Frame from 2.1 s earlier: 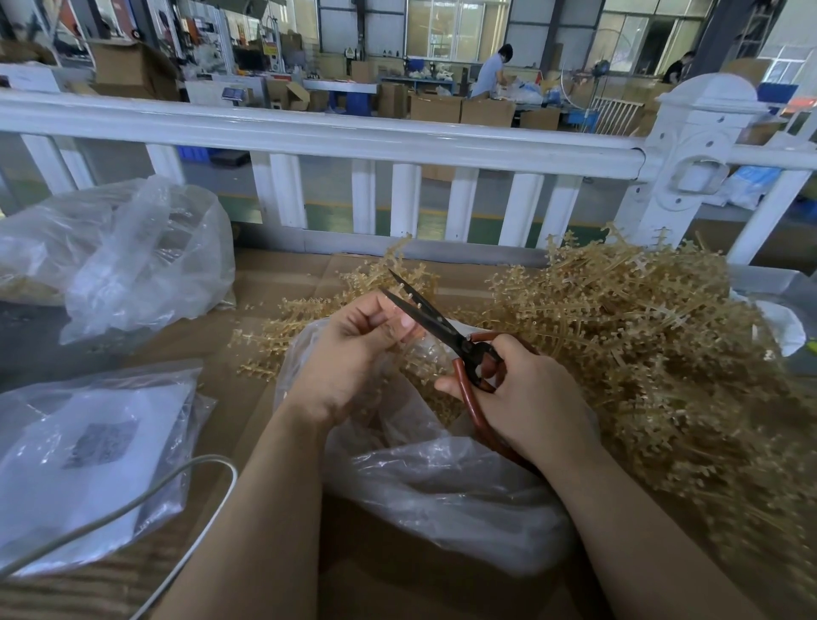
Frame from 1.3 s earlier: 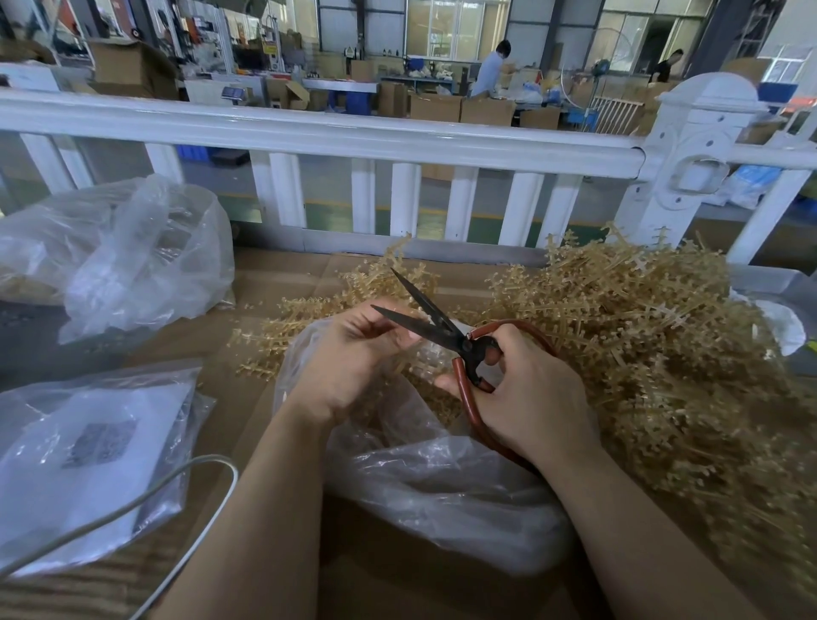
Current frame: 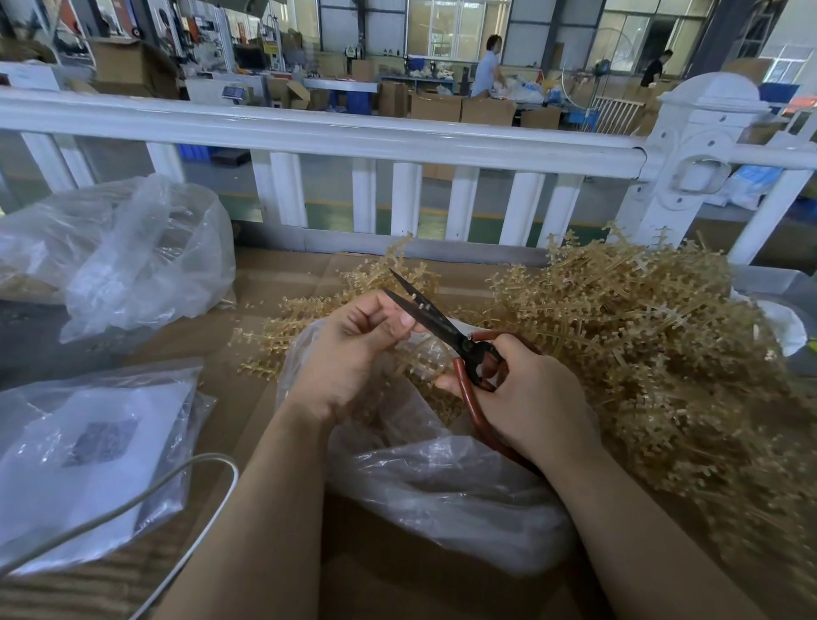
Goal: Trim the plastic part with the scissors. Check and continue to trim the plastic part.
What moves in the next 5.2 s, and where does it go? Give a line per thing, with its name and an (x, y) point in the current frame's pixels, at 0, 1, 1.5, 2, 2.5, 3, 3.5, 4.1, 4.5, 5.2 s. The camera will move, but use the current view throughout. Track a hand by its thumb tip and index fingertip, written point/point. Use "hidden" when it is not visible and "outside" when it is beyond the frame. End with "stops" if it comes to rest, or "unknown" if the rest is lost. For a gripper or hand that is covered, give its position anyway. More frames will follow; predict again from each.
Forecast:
red-handled scissors: (467, 348) (468, 348) (468, 347) (467, 349) (471, 341) (502, 311) (523, 303) (499, 304) stops
tan plastic sprig: (423, 343) (424, 346) (426, 352) (426, 354) (426, 342) (446, 328) (464, 323) (439, 316) (445, 315) (427, 301)
left hand: (411, 321)/(419, 318) (410, 316)/(415, 318) (419, 334)/(425, 327) (419, 336)/(425, 329) (412, 317)/(416, 320) (409, 305)/(418, 296) (459, 354)/(458, 349) (432, 333)/(423, 334) (440, 321)/(451, 351) (446, 335)/(443, 347)
right hand: (445, 376)/(468, 349) (443, 374)/(470, 351) (445, 377)/(472, 346) (445, 376)/(468, 348) (435, 368)/(463, 369) (458, 338)/(465, 340) (481, 321)/(477, 328) (450, 346)/(465, 338) (456, 355)/(471, 336) (454, 342)/(470, 339)

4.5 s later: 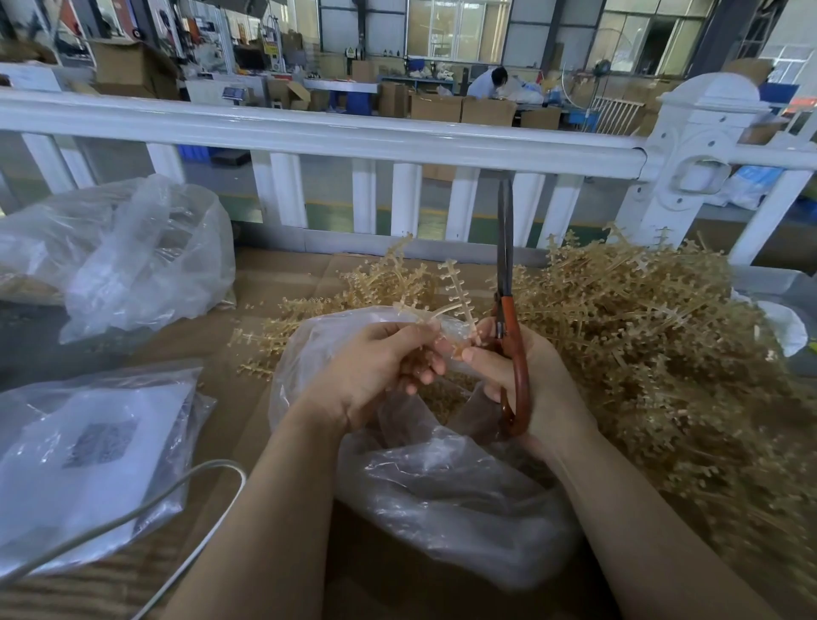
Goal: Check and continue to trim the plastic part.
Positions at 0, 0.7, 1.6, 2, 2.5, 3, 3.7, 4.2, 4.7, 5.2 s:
red-handled scissors: (506, 302) (503, 303) (470, 327) (450, 352) (463, 346) stops
tan plastic sprig: (447, 316) (428, 302) (404, 304) (389, 299) stops
left hand: (442, 322)/(452, 352) (448, 336)/(445, 348) (429, 322)/(429, 331) (412, 328)/(413, 327) (410, 328)/(416, 321) (414, 324)/(419, 323) (409, 326)/(410, 328) (417, 334)/(415, 333) (415, 334)/(414, 331) (411, 318)/(415, 320)
right hand: (458, 356)/(472, 337) (455, 343)/(472, 340) (446, 353)/(461, 354) (425, 384)/(459, 364) (436, 372)/(474, 356) stops

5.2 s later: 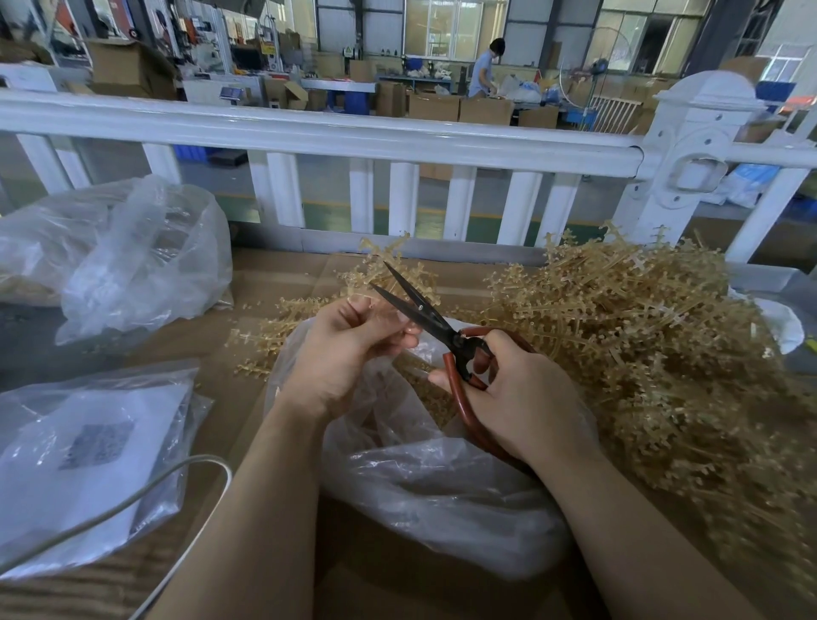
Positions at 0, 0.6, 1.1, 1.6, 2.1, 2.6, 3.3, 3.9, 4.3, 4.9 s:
tan plastic sprig: (383, 294) (384, 300) (385, 301) (386, 294) (393, 291) (390, 312) (391, 327) (398, 318) (398, 313) (405, 306)
right hand: (435, 370)/(471, 359) (435, 372)/(471, 352) (437, 371)/(483, 368) (435, 373)/(479, 368) (440, 370)/(477, 362) (437, 369)/(492, 364) (438, 370)/(492, 365) (441, 365)/(495, 370) (439, 369)/(486, 371) (438, 369)/(494, 379)

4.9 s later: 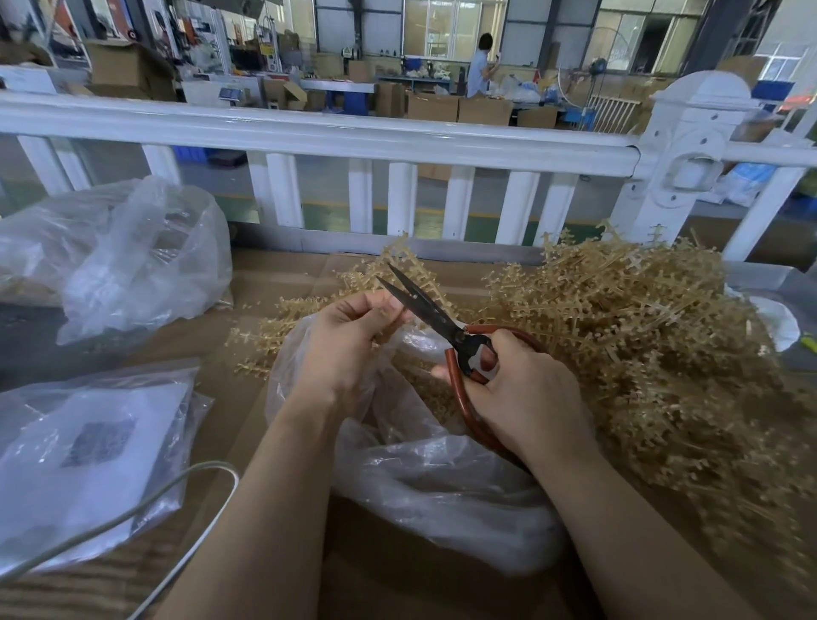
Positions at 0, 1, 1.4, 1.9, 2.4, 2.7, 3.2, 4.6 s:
left hand: (397, 308)/(405, 309) (409, 314)/(417, 308) (408, 319)/(417, 315) (411, 318)/(421, 312) (410, 324)/(417, 314) (412, 324)/(421, 313) (413, 318)/(422, 310) (407, 318)/(419, 310)
right hand: (436, 367)/(492, 376) (436, 371)/(477, 352) (442, 366)/(483, 352) (439, 368)/(484, 355) (437, 370)/(483, 359) (437, 370)/(488, 363) (442, 365)/(498, 372) (440, 372)/(477, 361)

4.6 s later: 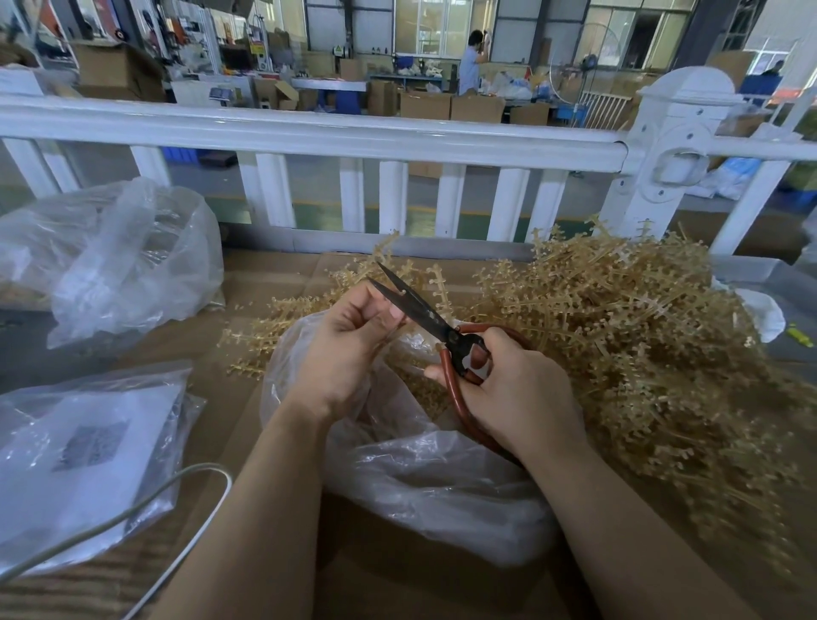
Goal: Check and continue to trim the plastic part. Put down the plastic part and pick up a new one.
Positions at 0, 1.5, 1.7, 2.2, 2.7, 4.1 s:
red-handled scissors: (457, 341) (483, 312) (510, 307) (527, 304) (503, 306) (496, 314)
tan plastic sprig: (403, 297) (443, 335) (448, 331) (454, 325) (402, 282) (416, 285)
left hand: (398, 316)/(409, 308) (430, 328)/(438, 319) (430, 333)/(430, 306) (442, 338)/(448, 362) (394, 304)/(412, 292) (416, 326)/(410, 319)
right hand: (431, 368)/(468, 357) (452, 347)/(456, 351) (470, 337)/(472, 343) (486, 328)/(483, 339) (462, 327)/(481, 340) (461, 330)/(474, 338)

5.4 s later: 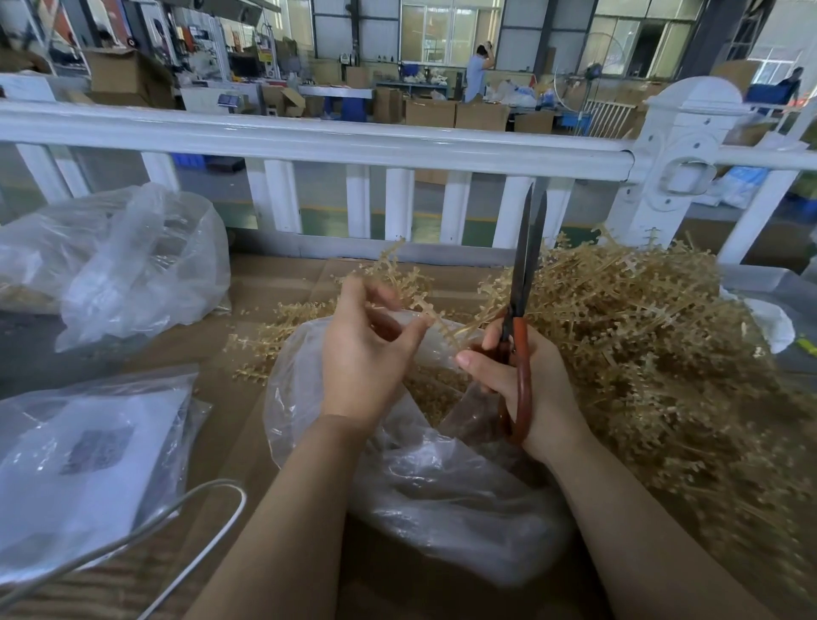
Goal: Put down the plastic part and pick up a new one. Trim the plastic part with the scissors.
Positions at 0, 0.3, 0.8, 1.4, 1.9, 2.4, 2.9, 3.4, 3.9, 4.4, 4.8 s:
red-handled scissors: (516, 316) (517, 317) (513, 318) (481, 321) (463, 338) (459, 345) stops
tan plastic sprig: (457, 327) (456, 325) (456, 325) (418, 302) (397, 288) (393, 285) (392, 286) (393, 287) (393, 288) (396, 293) (403, 296)
left hand: (424, 316)/(399, 303) (447, 344)/(450, 344) (458, 365)/(454, 345) (428, 332)/(428, 322) (402, 315)/(404, 305) (397, 315)/(396, 301) (405, 324)/(400, 314) (406, 324)/(400, 310) (405, 323)/(396, 311) (402, 328)/(398, 319) (409, 332)/(402, 324)
right hand: (457, 359)/(482, 350) (457, 352)/(483, 346) (455, 357)/(479, 348) (444, 351)/(462, 339) (432, 364)/(465, 355) (428, 371)/(468, 358) (425, 371)/(468, 360) (428, 375)/(463, 360) (427, 374)/(454, 351) (427, 371)/(468, 363) (428, 374)/(464, 361)

